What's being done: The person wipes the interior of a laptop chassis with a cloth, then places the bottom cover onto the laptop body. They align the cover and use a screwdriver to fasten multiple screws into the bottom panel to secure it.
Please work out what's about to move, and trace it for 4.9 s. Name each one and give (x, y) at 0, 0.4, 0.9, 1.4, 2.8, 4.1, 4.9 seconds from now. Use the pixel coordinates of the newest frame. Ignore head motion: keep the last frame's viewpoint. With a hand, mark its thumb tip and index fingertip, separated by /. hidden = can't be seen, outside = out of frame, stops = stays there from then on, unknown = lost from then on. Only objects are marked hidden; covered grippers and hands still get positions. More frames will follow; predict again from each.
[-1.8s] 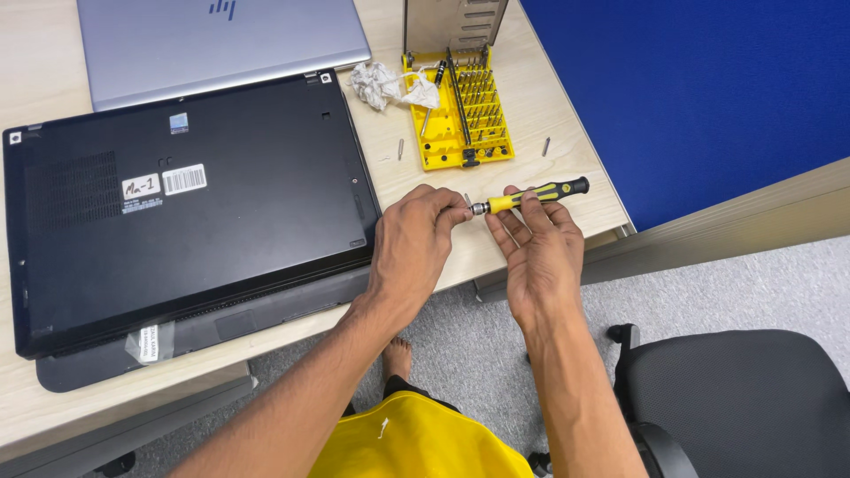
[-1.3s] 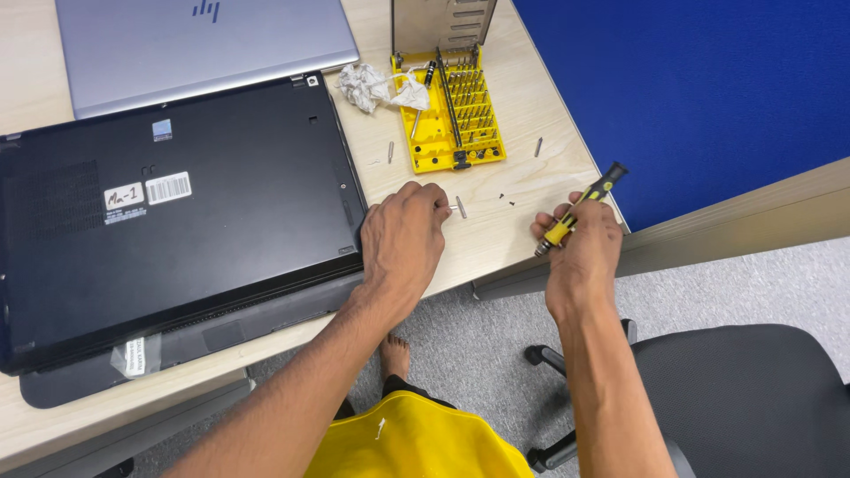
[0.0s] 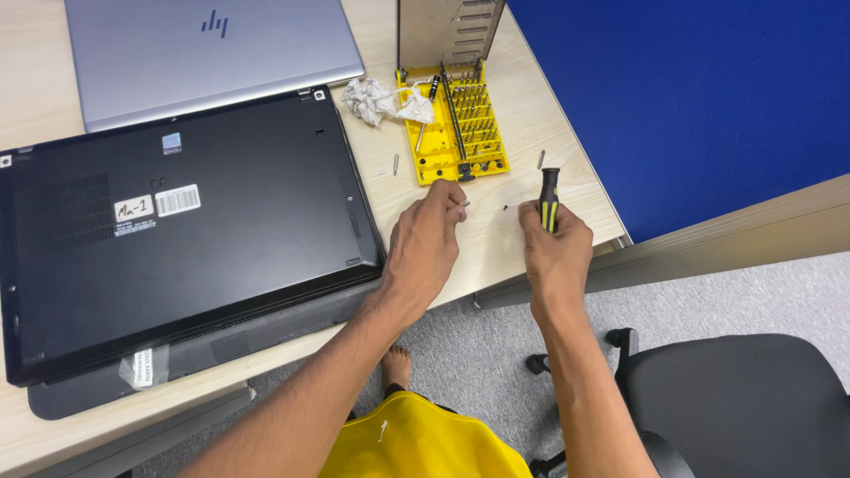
yellow and black screwdriver: (549, 206) (467, 192) (402, 198) (351, 204) (335, 165) (365, 180) (352, 152)
metal screwdriver bit: (465, 204) (424, 189) (362, 194) (296, 222) (213, 216) (281, 207) (263, 187)
left hand: (455, 211)/(458, 200) (420, 190)/(422, 179) (359, 203)/(360, 194) (305, 216)/(310, 205) (229, 217)/(241, 213) (269, 233)/(242, 235) (254, 192)/(259, 189)
right hand: (521, 206)/(518, 218) (439, 182)/(441, 201) (373, 197)/(379, 215) (321, 217)/(326, 218) (337, 142)/(319, 163) (341, 173)/(342, 177) (325, 151)/(333, 141)

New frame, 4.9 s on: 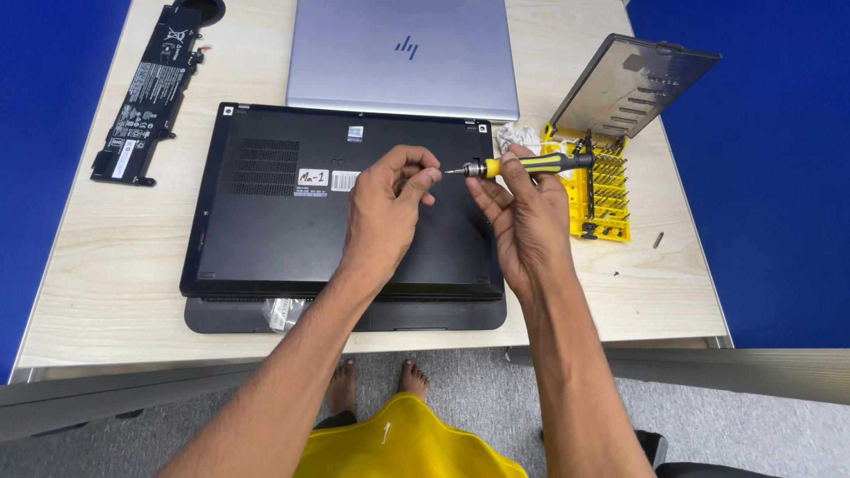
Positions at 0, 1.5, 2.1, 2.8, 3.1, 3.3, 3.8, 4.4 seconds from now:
yellow and black screwdriver: (529, 165) (537, 170) (571, 157) (592, 111) (583, 101) (577, 92) (566, 74) (533, 52)
metal screwdriver bit: (454, 171) (473, 160) (502, 146) (522, 98) (511, 101) (506, 97) (503, 92) hidden
left hand: (435, 173)/(437, 172) (462, 165)/(460, 149) (495, 151)/(494, 143) (469, 106)/(473, 100) stops
right hand: (511, 157)/(510, 150) (524, 161)/(525, 157) (567, 148)/(569, 145) (598, 99)/(598, 106) (582, 91)/(592, 99) (571, 82)/(583, 86) (553, 69)/(568, 66) (523, 68)/(529, 32)

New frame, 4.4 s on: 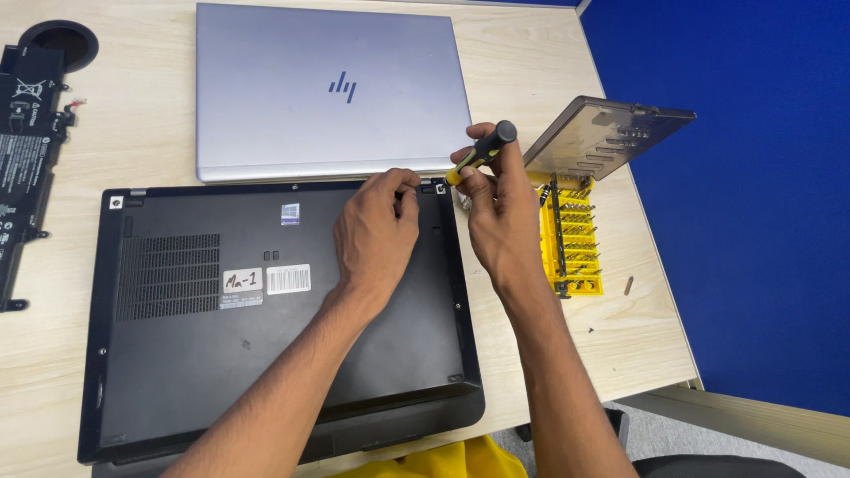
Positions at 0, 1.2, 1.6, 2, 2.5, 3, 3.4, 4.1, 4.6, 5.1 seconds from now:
yellow and black screwdriver: (478, 153) (454, 133) (460, 133) (454, 135) (464, 137) (463, 143) (456, 133) (461, 144) (457, 135) (457, 127)
left hand: (411, 195)/(413, 186) (440, 176)/(448, 161) (428, 167)/(442, 139) (448, 171)/(451, 154) (446, 174)/(449, 158) (447, 170)/(452, 155) (449, 172)/(449, 161) (448, 176)/(445, 171) (443, 170)/(446, 145) (433, 172)/(443, 161)
right hand: (469, 169)/(472, 131) (467, 129)/(458, 66) (466, 128)/(475, 76) (464, 122)/(464, 92) (467, 121)/(477, 102) (465, 120)/(479, 104) (455, 119)/(469, 99) (450, 126)/(476, 112) (453, 125)/(472, 93) (446, 122)/(464, 91)

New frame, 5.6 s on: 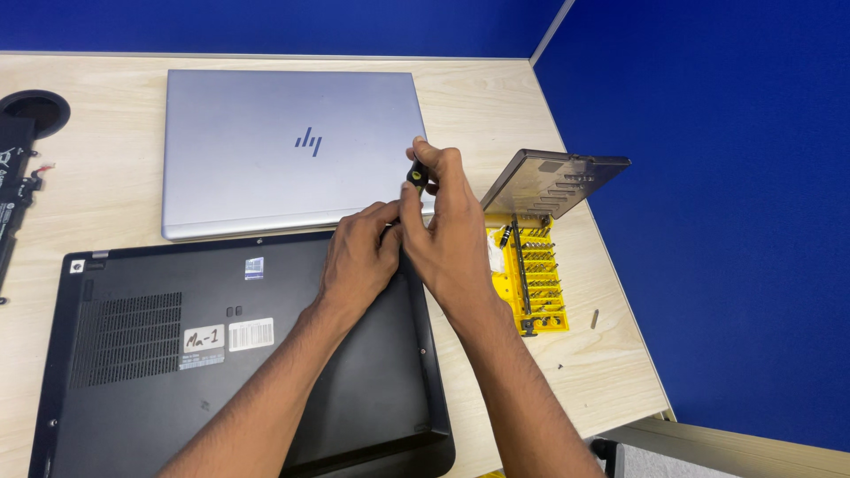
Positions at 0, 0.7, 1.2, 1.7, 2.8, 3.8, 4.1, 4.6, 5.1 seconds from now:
yellow and black screwdriver: (416, 183) (421, 196) (421, 198) (426, 198) (423, 191) (426, 194) (419, 189) stops
left hand: (399, 227)/(409, 208) (423, 235)/(416, 203) (422, 233)/(415, 207) (429, 234)/(417, 206) (412, 230)/(411, 223) (420, 230)/(412, 205) (415, 220)/(417, 200) (416, 223)/(411, 203) (407, 224)/(410, 215)
right hand: (405, 184)/(420, 156) (411, 181)/(429, 162) (412, 182)/(430, 166) (417, 179)/(437, 166) (414, 184)/(428, 157) (420, 182)/(441, 172) (420, 183)/(426, 158) (415, 182)/(416, 149) (413, 184)/(422, 153)

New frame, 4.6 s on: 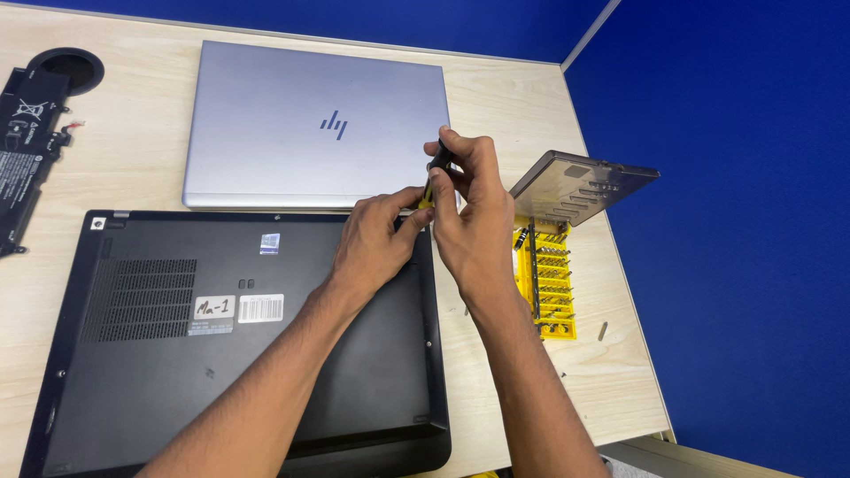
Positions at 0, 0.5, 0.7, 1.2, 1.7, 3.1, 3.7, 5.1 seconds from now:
yellow and black screwdriver: (433, 179) (435, 176) (434, 183) (438, 184) (448, 191) (443, 183) (435, 178) (434, 180)
left hand: (431, 213)/(427, 192) (423, 213)/(425, 205) (429, 222)/(425, 201) (430, 215)/(427, 202) (421, 199)/(432, 186) (430, 210)/(437, 197) (427, 208)/(429, 190) (422, 215)/(426, 200)
right hand: (436, 170)/(440, 137) (433, 173)/(445, 142) (430, 176)/(438, 148) (440, 168)/(448, 151) (449, 171)/(472, 174) (448, 169)/(463, 163) (441, 166)/(452, 156) (432, 170)/(448, 166)

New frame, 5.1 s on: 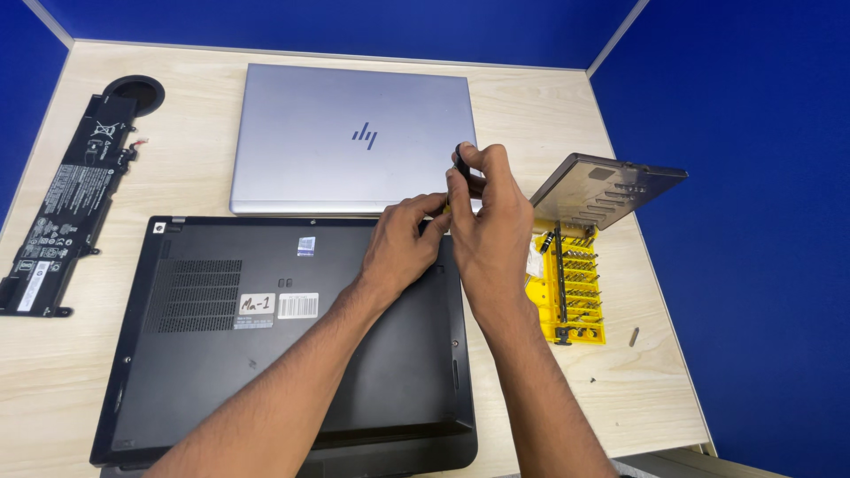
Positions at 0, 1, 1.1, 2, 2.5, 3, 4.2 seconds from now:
left hand: (446, 218)/(450, 203) (449, 212)/(457, 190) (453, 213)/(452, 194) (460, 221)/(451, 196) (457, 216)/(455, 201) (465, 211)/(457, 207) (454, 219)/(457, 210)
right hand: (452, 172)/(469, 167) (468, 170)/(486, 159) (471, 167)/(484, 156) (457, 167)/(476, 164) (453, 169)/(477, 170) (525, 254)/(560, 205) (455, 210)/(467, 181)

